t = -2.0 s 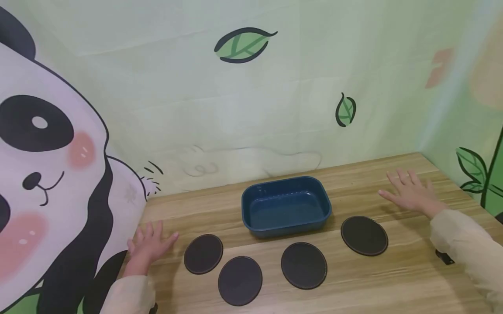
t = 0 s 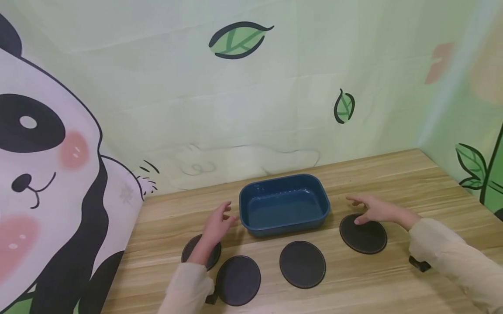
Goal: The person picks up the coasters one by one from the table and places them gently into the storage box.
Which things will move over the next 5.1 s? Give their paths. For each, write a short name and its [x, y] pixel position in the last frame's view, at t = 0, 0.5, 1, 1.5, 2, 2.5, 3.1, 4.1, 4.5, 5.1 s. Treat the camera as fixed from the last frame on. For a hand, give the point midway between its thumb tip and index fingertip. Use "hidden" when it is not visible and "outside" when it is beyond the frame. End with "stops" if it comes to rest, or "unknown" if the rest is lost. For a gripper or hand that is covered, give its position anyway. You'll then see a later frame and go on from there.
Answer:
round dark coaster: [363, 234] [363, 234] [362, 234] [362, 235] [362, 234] [363, 236] [366, 238] [369, 241] [355, 231] [325, 209]
right hand: [340, 205] [342, 212] [342, 216] [343, 217] [345, 217] [346, 217] [350, 215] [355, 213] [346, 205] [325, 191]

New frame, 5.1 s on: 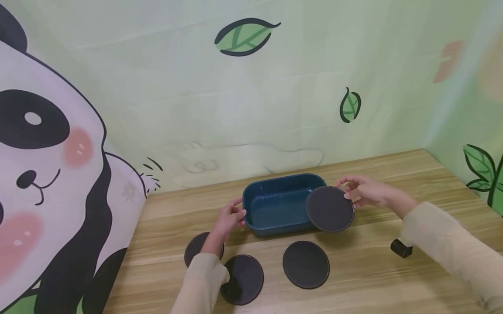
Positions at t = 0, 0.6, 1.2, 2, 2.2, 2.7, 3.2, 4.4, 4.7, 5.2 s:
round dark coaster: [329, 209] [302, 198] [287, 199] [280, 206] stops
right hand: [329, 191] [307, 184] [294, 187] [288, 193] [288, 194] [291, 194] [288, 194] [298, 235] [298, 239] [298, 244]

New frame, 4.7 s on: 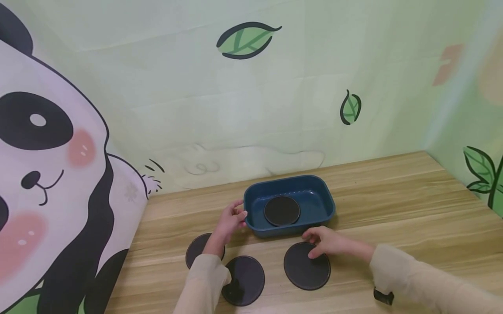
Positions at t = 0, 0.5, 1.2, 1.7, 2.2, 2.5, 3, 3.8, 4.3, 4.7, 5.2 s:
round dark coaster: [307, 266] [308, 269] [309, 272] [310, 273] [311, 273] [312, 273] [310, 269] [290, 221] [285, 200] [282, 203] [282, 207]
right hand: [299, 240] [298, 245] [303, 247] [303, 248] [305, 247] [306, 244] [305, 239] [293, 200] [291, 187] [289, 191] [288, 194]

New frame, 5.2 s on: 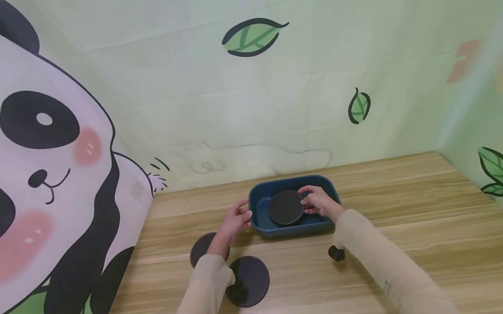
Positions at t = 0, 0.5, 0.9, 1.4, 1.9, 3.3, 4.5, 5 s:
left hand: [248, 202] [248, 202] [248, 202] [248, 202] [248, 202] [248, 202] [240, 234] [239, 248]
right hand: [294, 194] [297, 197] [297, 192] [302, 191] [307, 199] [325, 188] stops

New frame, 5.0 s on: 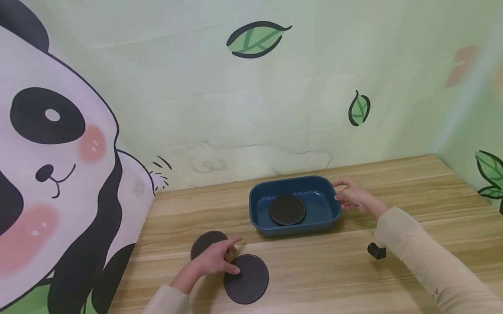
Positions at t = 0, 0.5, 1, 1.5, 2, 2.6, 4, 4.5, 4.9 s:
round dark coaster: [246, 279] [246, 279] [248, 281] [249, 283] [248, 282] [252, 263] [283, 200] [283, 205] [285, 206]
left hand: [239, 246] [240, 253] [239, 259] [239, 261] [238, 253] [238, 238] [263, 192] [266, 194] [268, 193]

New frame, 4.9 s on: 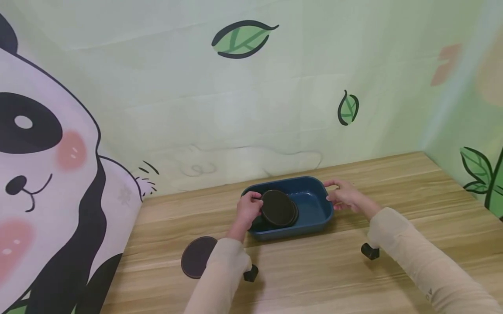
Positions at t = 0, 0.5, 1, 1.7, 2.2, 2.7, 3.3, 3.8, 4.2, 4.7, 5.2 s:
left hand: [259, 196] [259, 199] [259, 202] [258, 196] [239, 197] [220, 208] [203, 225] [197, 235] [197, 239] [196, 243] [196, 243]

